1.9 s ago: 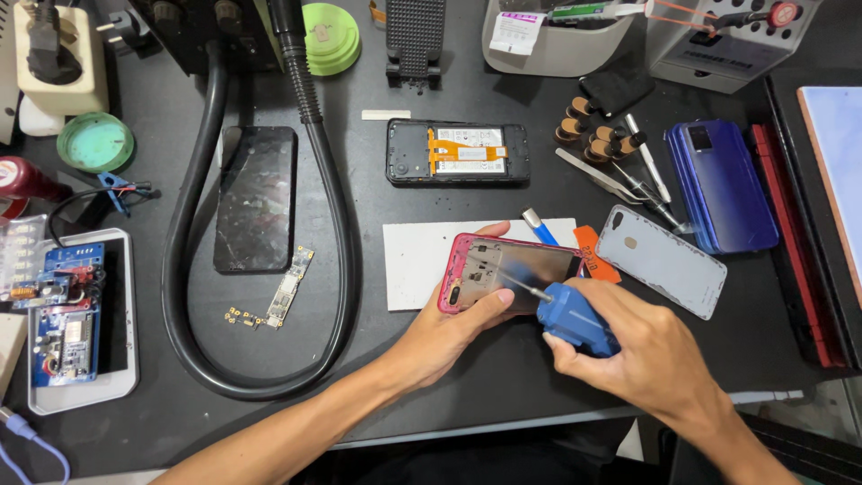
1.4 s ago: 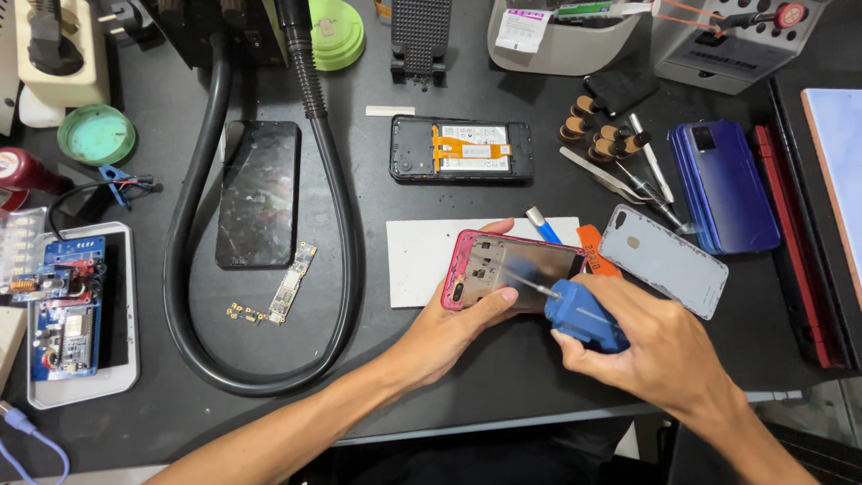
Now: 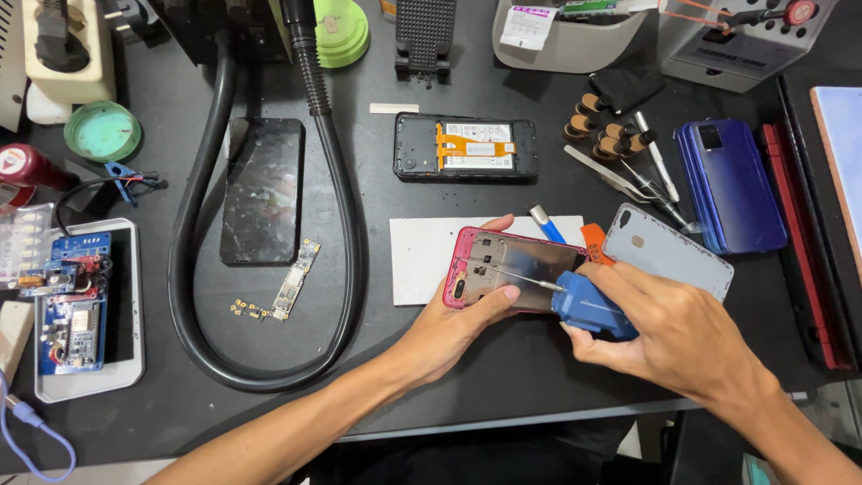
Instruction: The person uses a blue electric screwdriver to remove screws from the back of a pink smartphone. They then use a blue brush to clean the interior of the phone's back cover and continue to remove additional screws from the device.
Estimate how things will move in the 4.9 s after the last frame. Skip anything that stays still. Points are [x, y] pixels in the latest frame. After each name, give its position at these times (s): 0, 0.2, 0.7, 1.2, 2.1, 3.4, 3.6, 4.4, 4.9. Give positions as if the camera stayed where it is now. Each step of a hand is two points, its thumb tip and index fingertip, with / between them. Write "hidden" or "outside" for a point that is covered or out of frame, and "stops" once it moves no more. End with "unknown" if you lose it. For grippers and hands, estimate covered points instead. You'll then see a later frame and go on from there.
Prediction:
right hand: [571, 334]/[582, 273] [573, 338]/[580, 272] [572, 338]/[586, 263] [576, 340]/[590, 270] [572, 327]/[584, 261] [576, 327]/[588, 251] [577, 332]/[589, 262] [580, 343]/[586, 276] [581, 342]/[588, 276]

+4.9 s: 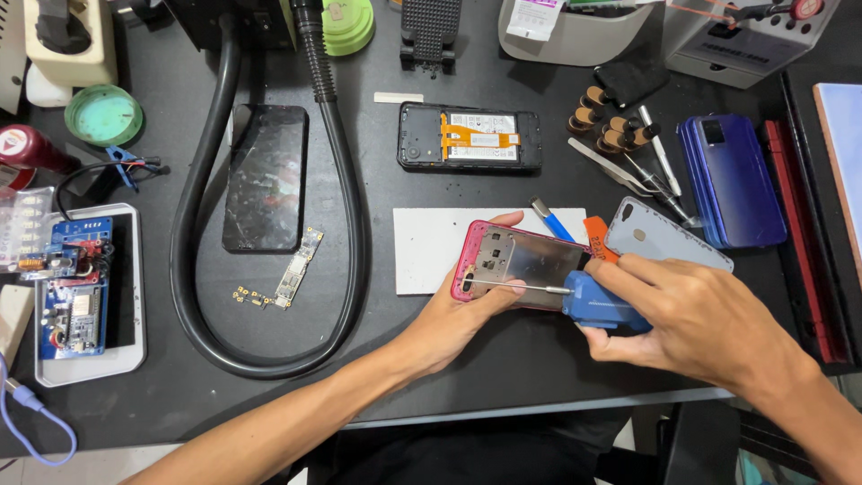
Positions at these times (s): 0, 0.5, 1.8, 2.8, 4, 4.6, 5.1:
pink smartphone without back cover: [521, 265] [522, 265] [523, 266] [524, 242] [536, 346] [550, 347] [538, 349]
blue electric screwdriver: [605, 302] [609, 298] [610, 303] [629, 351] [620, 353] [642, 354] [625, 355]
left hand: [523, 288]/[519, 217] [523, 287]/[519, 218] [525, 289]/[522, 219] [501, 274]/[497, 191] [601, 218]/[597, 221] [512, 183]/[491, 191] [549, 215]/[544, 200]
right hand: [584, 331]/[592, 266] [590, 332]/[601, 263] [590, 337]/[601, 265] [647, 355]/[589, 315] [640, 346]/[567, 328] [661, 343]/[589, 330] [639, 344]/[572, 333]

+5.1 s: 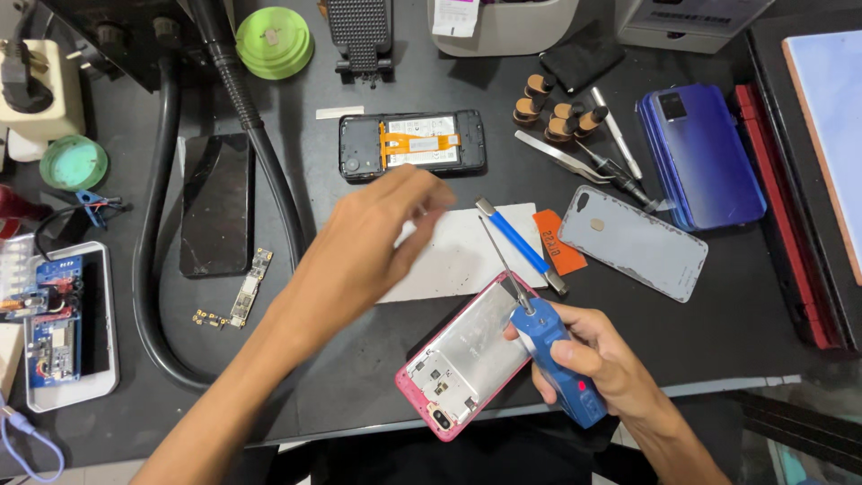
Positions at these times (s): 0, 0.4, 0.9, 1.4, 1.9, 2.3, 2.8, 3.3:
pink smartphone without back cover: [467, 356] [468, 358] [470, 360] [470, 367] stops
left hand: [439, 221]/[434, 207] [470, 240]/[462, 221] [460, 251]/[455, 225] [447, 245]/[447, 229] [447, 273]/[440, 261] [442, 260]/[430, 247] [420, 215]/[419, 220] [417, 201]/[387, 190]
right hand: [560, 346]/[510, 335] [555, 350]/[508, 337] [550, 352]/[507, 339] [552, 356]/[507, 345] [550, 365]/[505, 348] [547, 360]/[504, 345] [551, 365]/[508, 349] [554, 363]/[509, 348]

